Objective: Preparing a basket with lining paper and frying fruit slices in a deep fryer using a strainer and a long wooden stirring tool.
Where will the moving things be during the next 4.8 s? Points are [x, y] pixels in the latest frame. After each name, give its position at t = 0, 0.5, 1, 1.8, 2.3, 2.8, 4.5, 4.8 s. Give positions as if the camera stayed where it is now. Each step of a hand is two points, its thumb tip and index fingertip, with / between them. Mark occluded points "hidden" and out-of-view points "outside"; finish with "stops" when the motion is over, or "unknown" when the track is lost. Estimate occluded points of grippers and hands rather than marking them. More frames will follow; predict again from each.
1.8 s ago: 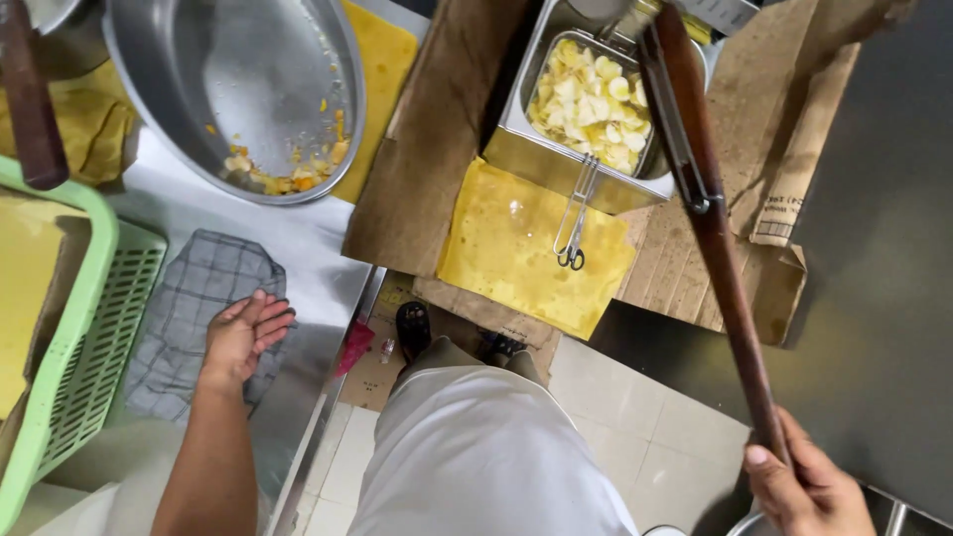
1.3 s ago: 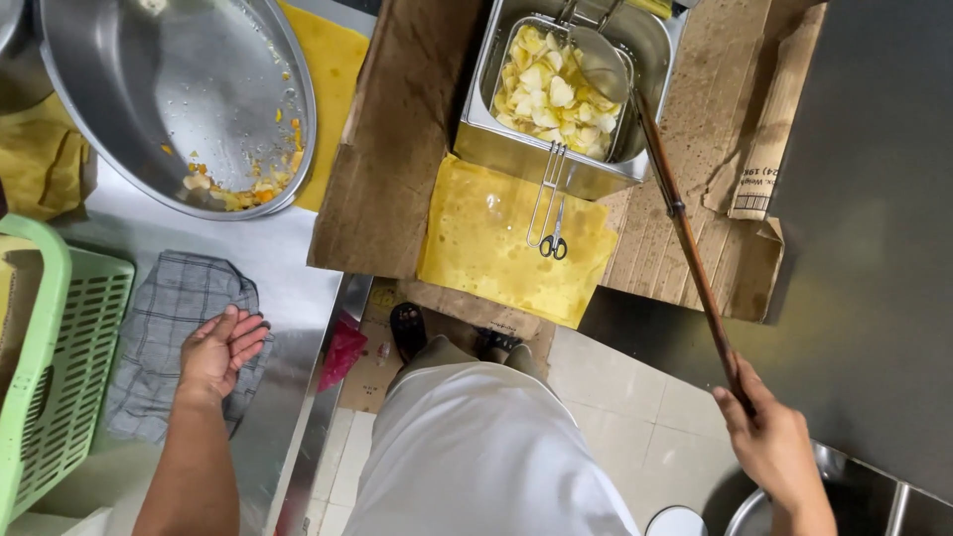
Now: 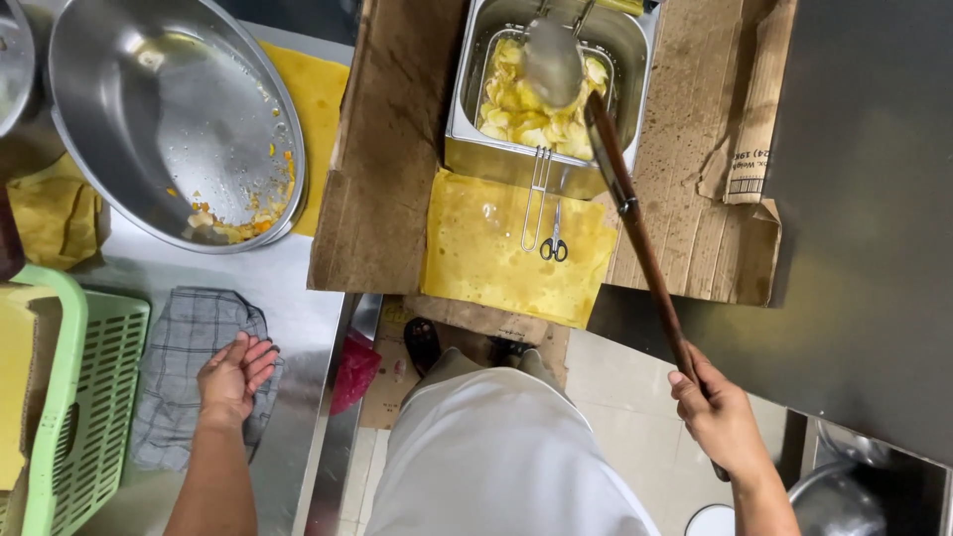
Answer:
mesh strainer with long wooden handle: [628, 208] [646, 222] [672, 242] [691, 216] [668, 231] [476, 150] [134, 189] [134, 189]
left hand: [248, 333]/[258, 340] [522, 275]/[516, 261] [553, 292]/[541, 245] [835, 416]/[811, 433] [734, 432]/[670, 406] [394, 385]/[381, 361] [209, 396]/[199, 394] [207, 412]/[196, 390]
right hand: [676, 378]/[675, 344] [706, 412]/[711, 371] [715, 412]/[715, 378] [733, 388]/[738, 350] [700, 404]/[709, 367] [597, 355]/[599, 311] [546, 432]/[543, 428] [555, 420]/[547, 418]

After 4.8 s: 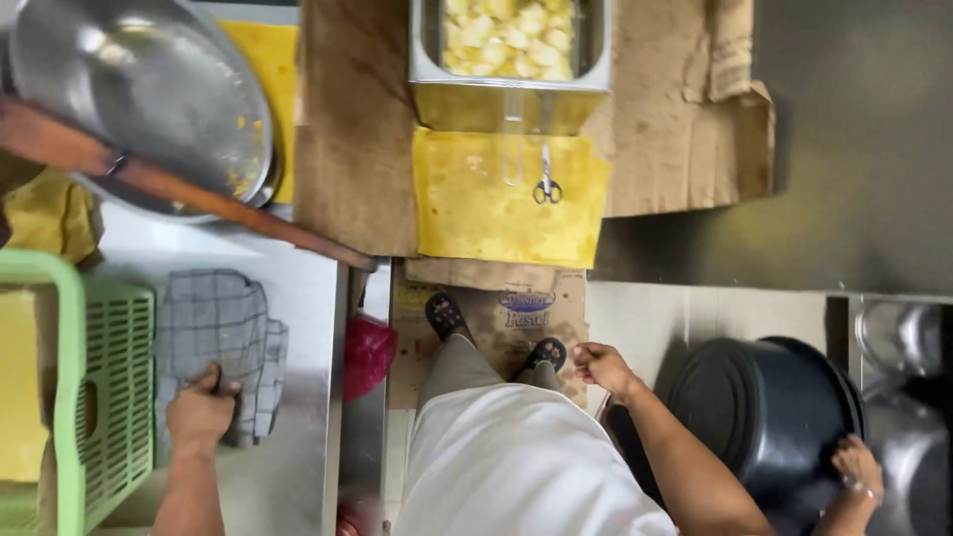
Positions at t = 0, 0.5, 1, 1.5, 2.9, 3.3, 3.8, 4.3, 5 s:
mesh strainer with long wooden handle: [116, 164] [116, 164] [126, 165] [173, 118] [535, 86] [517, 90] [545, 92] [544, 88] [500, 91]
left hand: [232, 383]/[220, 366] [245, 377]/[204, 363] [250, 374]/[213, 363] [255, 369]/[236, 362] [259, 377]/[234, 383] stops
right hand: [576, 350]/[570, 351] [501, 268]/[503, 271] [312, 251]/[312, 219] [352, 235]/[346, 235] [709, 263]/[704, 285] [719, 260]/[702, 265] [698, 288]/[680, 269] [695, 284]/[678, 247] [656, 272]/[642, 226]

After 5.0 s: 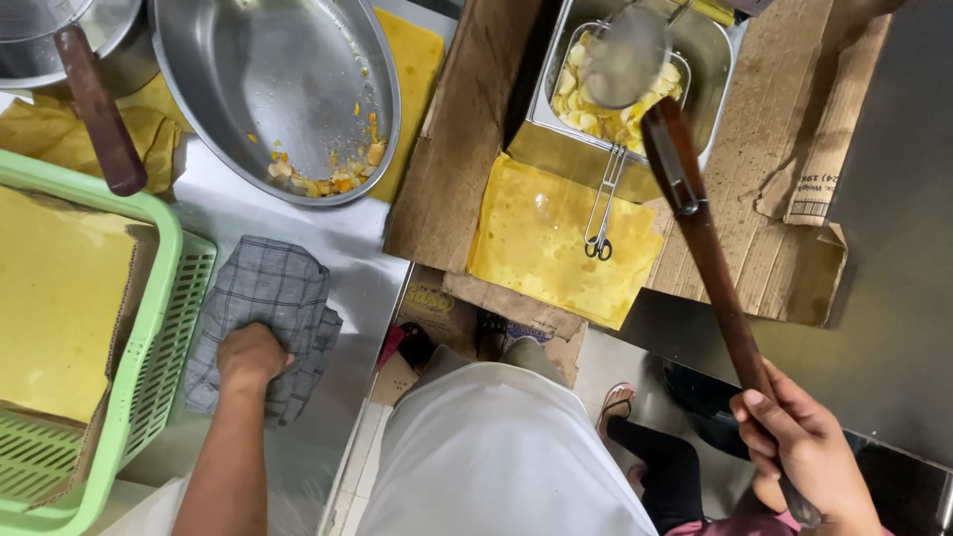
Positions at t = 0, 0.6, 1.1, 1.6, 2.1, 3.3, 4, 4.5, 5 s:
mesh strainer with long wooden handle: [691, 211] [676, 212] [720, 212] [702, 217] [692, 213] [674, 204] [669, 201] [690, 199] [685, 207]
right hand: [752, 397]/[741, 347] [740, 391]/[733, 343] [754, 394]/[747, 353] [756, 386]/[735, 346] [769, 378]/[743, 361] [758, 376]/[732, 353] [763, 371]/[742, 359] [744, 373]/[724, 350] [761, 376]/[737, 359]

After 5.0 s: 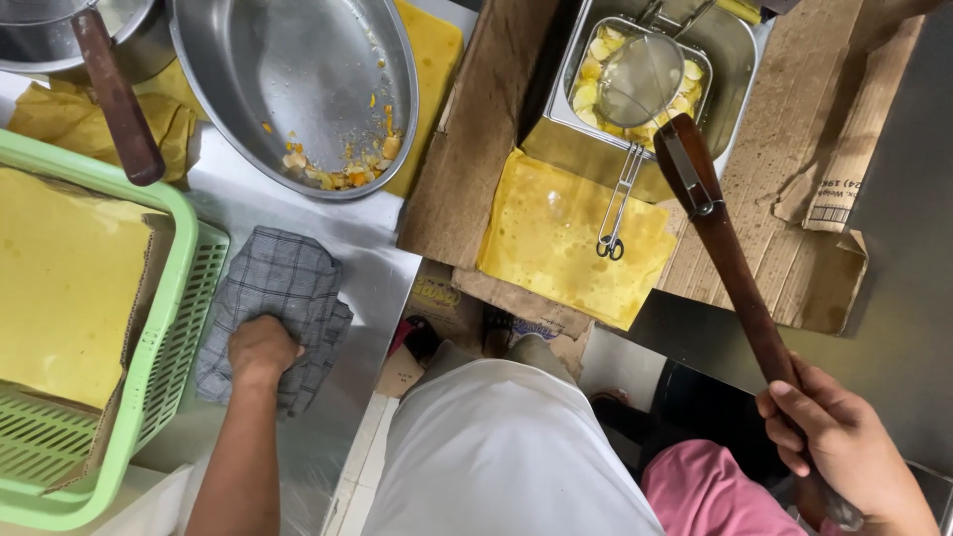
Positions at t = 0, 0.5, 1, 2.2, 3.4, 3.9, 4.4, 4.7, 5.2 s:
mesh strainer with long wooden handle: [707, 211] [721, 192] [696, 193] [719, 215] [565, 205] [578, 207] [541, 215] [511, 221] [521, 218]
left hand: [302, 352]/[279, 352] [302, 353]/[279, 352] [303, 352]/[278, 350] [304, 352]/[282, 344] [286, 335]/[289, 341] [287, 338]/[290, 345] [284, 347]/[291, 354] [287, 348]/[293, 356] [292, 346]/[289, 360]
right hand: [780, 386]/[755, 368] [770, 379]/[749, 361] [755, 366]/[735, 343] [783, 400]/[758, 367] [771, 393]/[755, 323] [815, 352]/[800, 304] unknown

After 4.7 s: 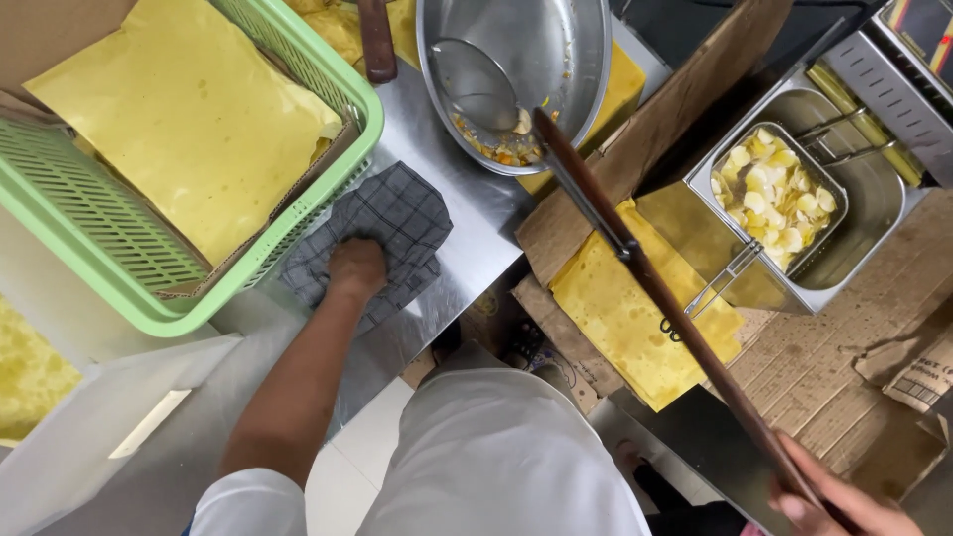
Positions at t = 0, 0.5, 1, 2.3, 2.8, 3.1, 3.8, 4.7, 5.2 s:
mesh strainer with long wooden handle: [628, 252] [654, 250] [846, 278] [891, 362] [874, 375] [870, 372] [858, 367] [873, 357] [883, 352]
left hand: [370, 274]/[371, 284] [375, 275]/[366, 286] [383, 282]/[359, 280] [381, 284]/[359, 271] [381, 284]/[357, 270] [382, 284]/[357, 272] [384, 284]/[361, 271] [385, 283]/[362, 269] [375, 278]/[370, 276]
right hand: [779, 503]/[777, 427] [765, 524]/[774, 460] outside/[836, 495] outside/[875, 532] outside/[862, 531] outside/[858, 521] outside/[872, 534] outside/[851, 514] unknown

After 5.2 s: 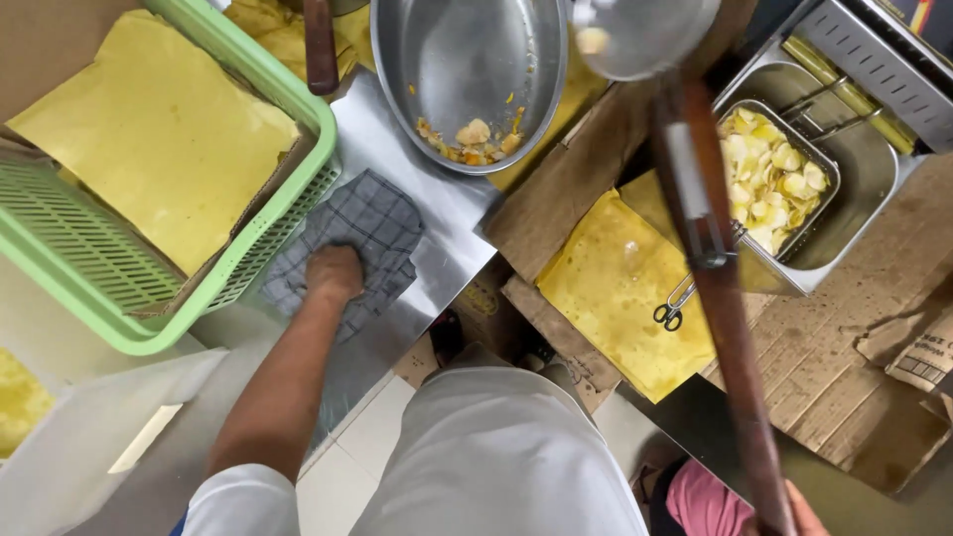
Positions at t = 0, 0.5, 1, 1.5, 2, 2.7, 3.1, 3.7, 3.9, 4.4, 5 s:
mesh strainer with long wooden handle: [856, 338] [866, 332] [877, 325] [839, 341] [815, 335] [821, 336] [810, 332] [812, 320] [834, 330] [810, 313] [794, 300]

